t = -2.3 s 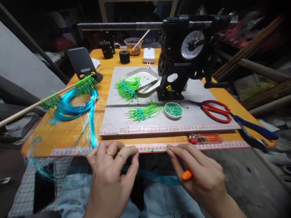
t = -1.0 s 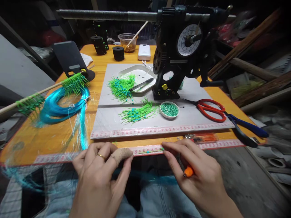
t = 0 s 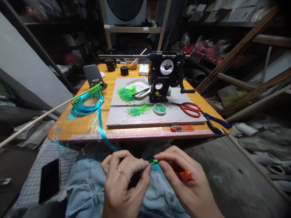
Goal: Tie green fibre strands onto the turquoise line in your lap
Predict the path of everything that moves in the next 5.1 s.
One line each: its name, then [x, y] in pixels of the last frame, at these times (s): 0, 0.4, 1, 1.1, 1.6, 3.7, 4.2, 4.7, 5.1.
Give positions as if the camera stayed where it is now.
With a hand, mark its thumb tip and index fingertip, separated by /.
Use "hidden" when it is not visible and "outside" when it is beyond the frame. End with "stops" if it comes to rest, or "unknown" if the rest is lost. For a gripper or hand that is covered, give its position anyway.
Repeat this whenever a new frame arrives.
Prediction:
orange-handled needle tool: [185, 176] outside outside outside outside [129, 207] [157, 213] [159, 212] [161, 206]
green fibre strand: [153, 162] [161, 205] [160, 213] [158, 209] [152, 196] hidden hidden hidden hidden
beige finger bandage: [135, 166] [127, 200] [130, 199] [130, 196] [135, 192] [64, 191] [123, 199] [132, 204] [131, 211]
left hand: [140, 163]/[147, 166] [140, 192]/[146, 206] [142, 201]/[148, 216] [140, 200]/[147, 212] [139, 193]/[151, 197] [50, 209]/[72, 170] [130, 184]/[124, 160] [141, 190]/[135, 164] outside/[142, 193]
right hand: [161, 163]/[155, 162] [172, 207]/[167, 202] [164, 213]/outside [162, 211]/[155, 212] [160, 201]/[154, 210] [109, 197]/[100, 193] [129, 199]/[127, 198] [141, 199]/[145, 209] [143, 195]/[147, 203]

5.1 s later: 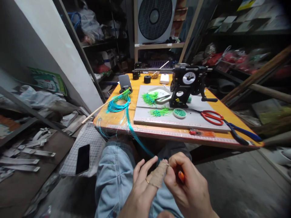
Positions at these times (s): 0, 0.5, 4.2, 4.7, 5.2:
orange-handled needle tool: [181, 176] [206, 164] hidden hidden [157, 159]
beige finger bandage: [158, 174] [182, 149] hidden hidden [198, 101]
left hand: [175, 203]/[168, 162] [155, 188]/[158, 182] unknown
right hand: [167, 167]/[170, 174] [191, 153]/[192, 155] unknown

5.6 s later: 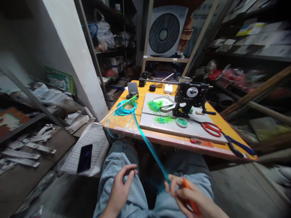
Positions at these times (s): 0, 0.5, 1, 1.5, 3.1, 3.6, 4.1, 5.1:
orange-handled needle tool: [191, 197] [197, 200] [203, 203] [190, 199] hidden [177, 147] [170, 118] [184, 171]
left hand: [134, 171]/[136, 167] [150, 151]/[150, 149] [152, 149]/[150, 151] [153, 147]/[150, 151] [140, 156]/[134, 157] unknown

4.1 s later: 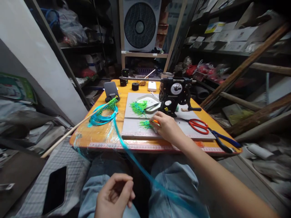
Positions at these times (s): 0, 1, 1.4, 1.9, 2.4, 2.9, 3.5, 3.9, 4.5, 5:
orange-handled needle tool: [156, 122] [181, 200] [204, 208] outside [203, 215] [193, 211] [193, 212] [194, 212] stops
green fibre strand: hidden [155, 182] [188, 192] outside [190, 195] [183, 195] [182, 197] [182, 198] [178, 190] [180, 195]
right hand: [152, 122]/[150, 124] [158, 194]/[153, 200] [179, 197]/[175, 198] outside [179, 202]/[176, 203] [173, 203]/[170, 201] [170, 204]/[168, 201] [171, 205]/[169, 202] [169, 204]/[169, 189] [165, 202]/[167, 189]

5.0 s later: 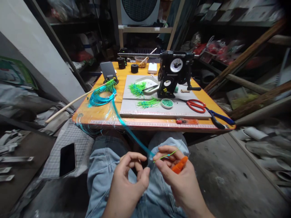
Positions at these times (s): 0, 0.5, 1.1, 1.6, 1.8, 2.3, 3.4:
green fibre strand: [168, 156] [164, 155] [169, 151] [172, 151] [171, 153] [166, 155] [167, 155]
left hand: [146, 167]/[146, 162] [147, 167]/[146, 169] [145, 166]/[141, 149] [144, 168]/[142, 147] [144, 167]/[150, 156] [143, 166]/[147, 168] [144, 167]/[145, 170]
right hand: [155, 160]/[158, 152] [153, 159]/[157, 152] [156, 157]/[159, 149] [159, 155]/[162, 148] [157, 157]/[160, 150] [154, 161]/[156, 153] [154, 162]/[156, 154]

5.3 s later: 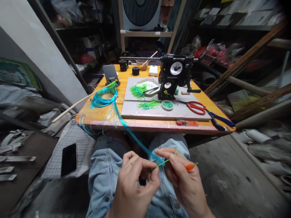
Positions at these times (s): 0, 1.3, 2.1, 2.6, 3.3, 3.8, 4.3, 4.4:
orange-handled needle tool: [189, 167] [173, 100] [181, 158] [179, 160] [177, 161] stops
green fibre strand: [164, 162] [145, 161] [156, 162] stops
small green bead: hidden hidden [162, 158] [161, 161] [158, 162] [159, 162] [159, 163] [158, 164]
left hand: [151, 166]/[155, 173] [147, 150]/[141, 146] [155, 164]/[150, 170] [156, 167]/[151, 173] [155, 163]/[153, 169] stops
right hand: [170, 155]/[157, 153] [170, 104]/[170, 106] [160, 158]/[158, 157] [161, 162]/[159, 161] [159, 164]/[157, 162] [160, 164]/[159, 162] [159, 165]/[157, 164] [159, 166]/[157, 164]

